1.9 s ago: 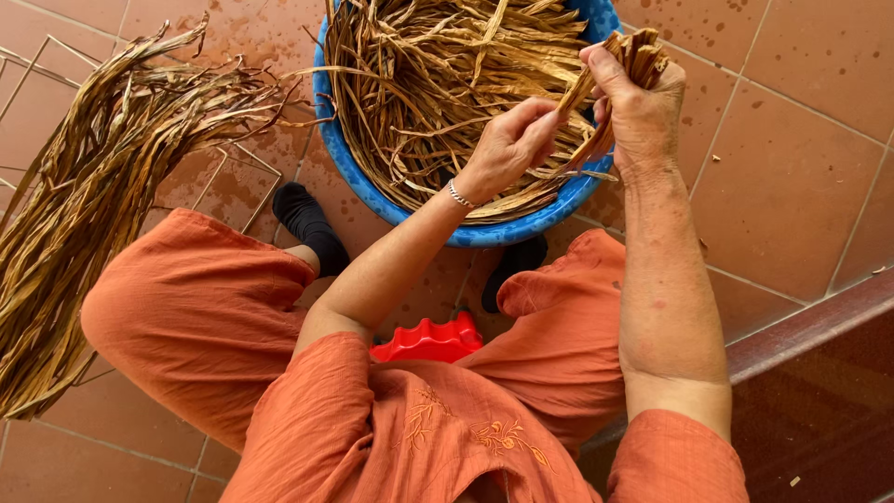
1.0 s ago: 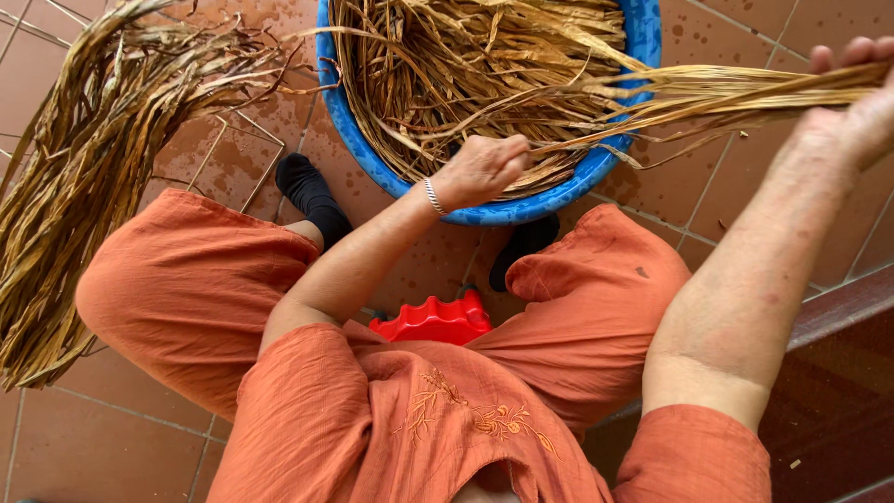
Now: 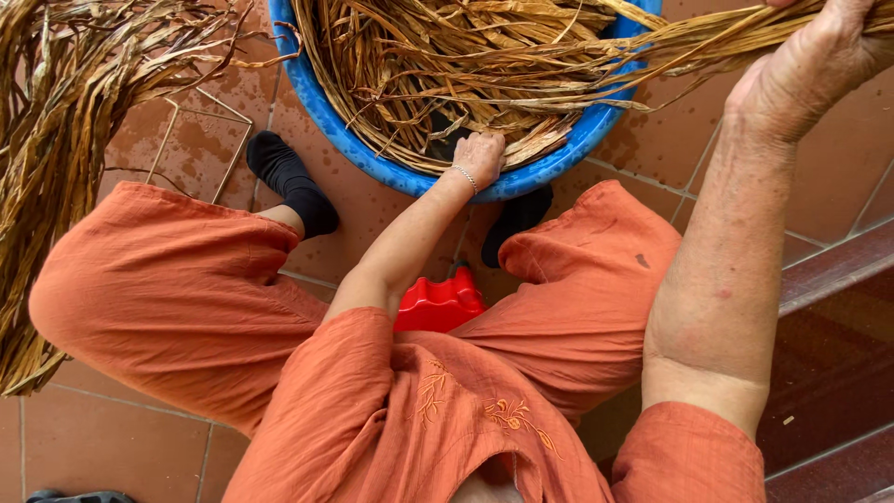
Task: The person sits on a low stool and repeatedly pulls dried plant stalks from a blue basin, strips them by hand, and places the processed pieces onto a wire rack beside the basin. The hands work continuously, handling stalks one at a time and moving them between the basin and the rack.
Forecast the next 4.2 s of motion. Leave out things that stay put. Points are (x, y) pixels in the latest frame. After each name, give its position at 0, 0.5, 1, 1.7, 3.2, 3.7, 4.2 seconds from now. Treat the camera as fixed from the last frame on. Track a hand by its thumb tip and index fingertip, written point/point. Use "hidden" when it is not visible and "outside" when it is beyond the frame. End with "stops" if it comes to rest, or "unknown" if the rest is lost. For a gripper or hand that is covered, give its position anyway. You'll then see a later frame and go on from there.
thick bundle of dried stalks: (698, 42) (688, 50) (599, 38) (587, 22) (723, 52) (719, 97) hidden
left hand: (505, 153)/(499, 145) (461, 96)/(462, 88) (492, 38)/(504, 42) (545, 42)/(537, 10) (506, 124)/(496, 126) (408, 118)/(403, 117) (495, 153)/(493, 146)

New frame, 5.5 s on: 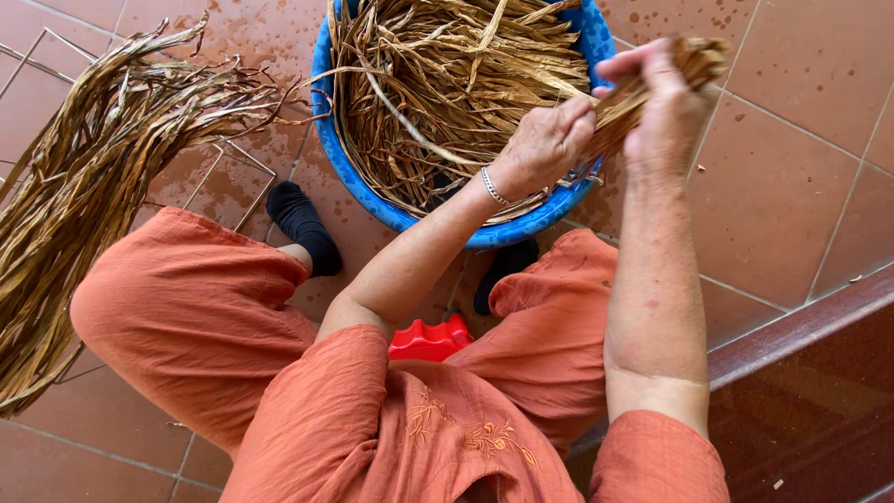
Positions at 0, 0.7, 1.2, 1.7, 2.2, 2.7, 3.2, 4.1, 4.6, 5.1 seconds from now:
thick bundle of dried stalks: (622, 112) (638, 115) (648, 118) (651, 119) (622, 125) (622, 111) (640, 103) (653, 124) (658, 131) (650, 117)
left hand: (587, 123)/(585, 123) (433, 178)/(429, 179) (468, 194)/(480, 182) (464, 190)/(464, 194) (478, 123)/(490, 131) (593, 141)/(602, 125) (622, 101)/(610, 101) (445, 195)/(441, 193) (464, 194)/(472, 193) (469, 195)/(467, 197)

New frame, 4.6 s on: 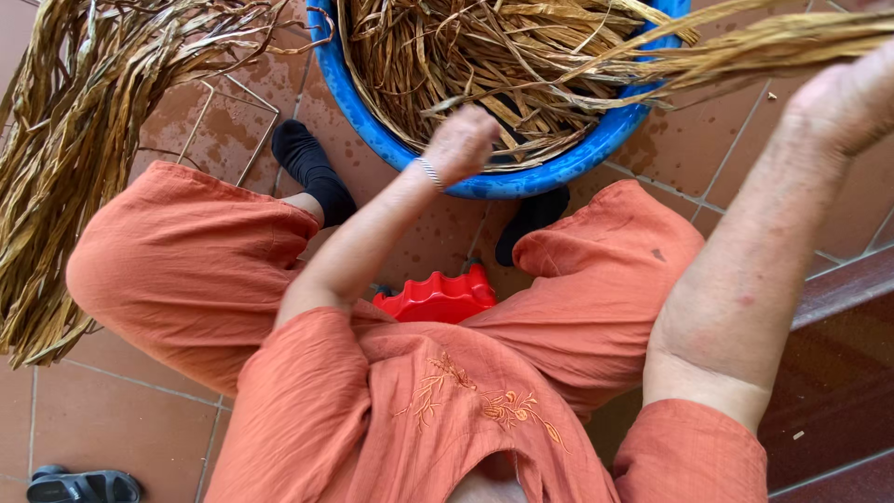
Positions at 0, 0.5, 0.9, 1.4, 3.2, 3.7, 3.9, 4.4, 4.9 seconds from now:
thick bundle of dried stalks: (733, 53) (730, 35) (664, 62) (684, 42) hidden (718, 52) (720, 50) (670, 64) (660, 45)
left hand: (487, 133)/(497, 132) (493, 135)/(490, 137) (575, 31)/(587, 27) (677, 4)/outside (404, 120)/(409, 114) (552, 151)/(557, 143) (568, 147)/(566, 143) (565, 38)/(570, 32) outside

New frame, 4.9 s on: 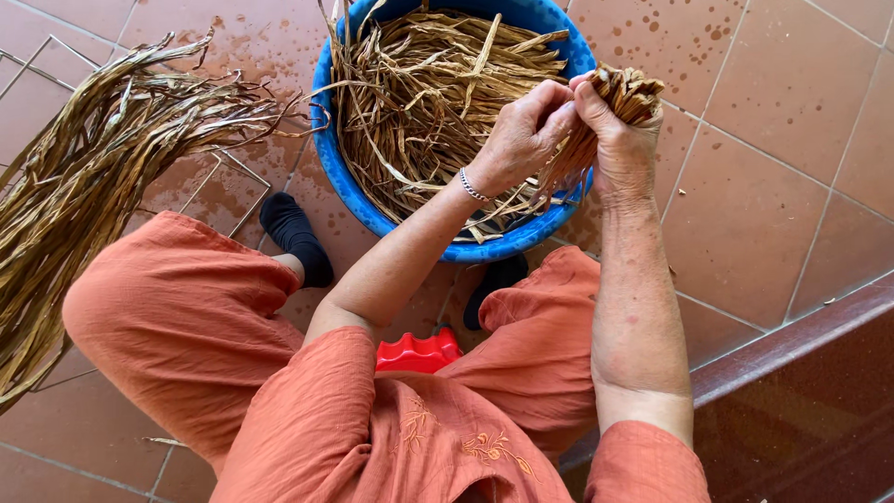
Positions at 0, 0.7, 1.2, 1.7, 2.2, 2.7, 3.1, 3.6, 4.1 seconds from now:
thick bundle of dried stalks: (580, 142) (627, 146) (625, 178) (641, 171) (664, 103) (530, 91) (438, 179) (440, 179) (522, 137)
left hand: (574, 107)/(572, 99) (551, 189)/(544, 189) (430, 205)/(426, 205) (391, 189)/(396, 175) (570, 217)/(589, 131) (432, 86)/(431, 75) (417, 177)/(422, 179) (443, 153)/(447, 130) (435, 181)/(440, 131)
right hand: (583, 87)/(588, 82) (744, 70)/(726, 81) unknown

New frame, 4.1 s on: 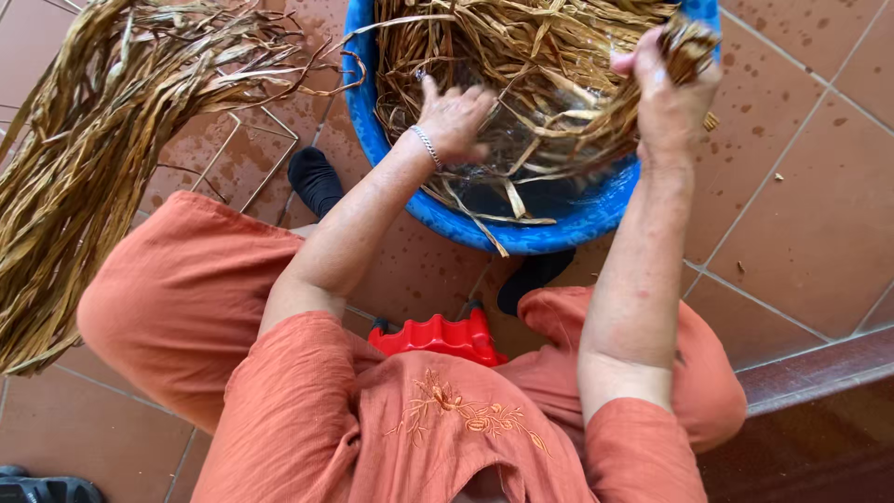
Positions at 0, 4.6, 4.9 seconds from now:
thick bundle of dried stalks: (608, 126) (83, 139) (83, 139)
thin bunch of dried stalks: hidden (501, 28) (512, 94)
left hand: (485, 158)/(497, 94) (169, 13)/(199, 30) (476, 111)/(501, 47)
right hand: (643, 36)/(640, 37) (489, 46)/(483, 31) (519, 124)/(501, 96)

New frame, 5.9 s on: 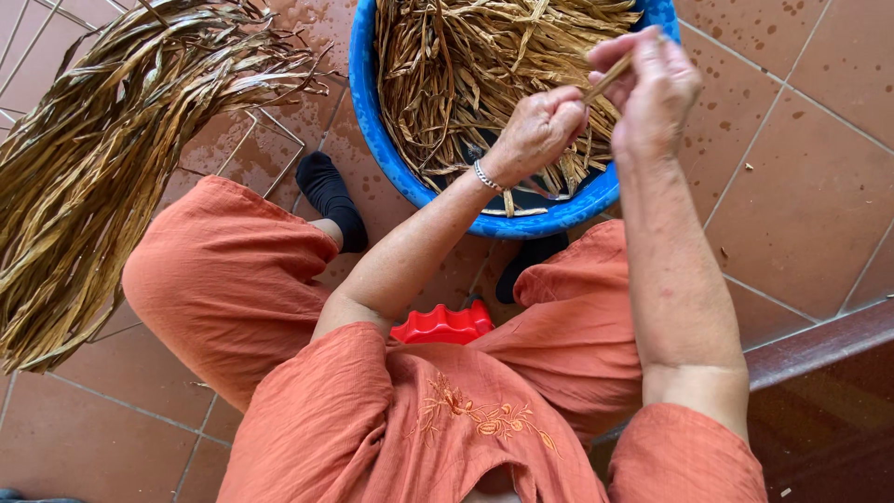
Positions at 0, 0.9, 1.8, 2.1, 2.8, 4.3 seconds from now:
thin bunch of dried stalks: (594, 92) (681, 153) (670, 167) (619, 209) (608, 164) (697, 149)
left hand: (574, 104)/(577, 126) (484, 159)/(482, 162) (586, 132)/(577, 122) (568, 109)/(577, 102) (584, 113)/(593, 108) (501, 199)/(519, 192)

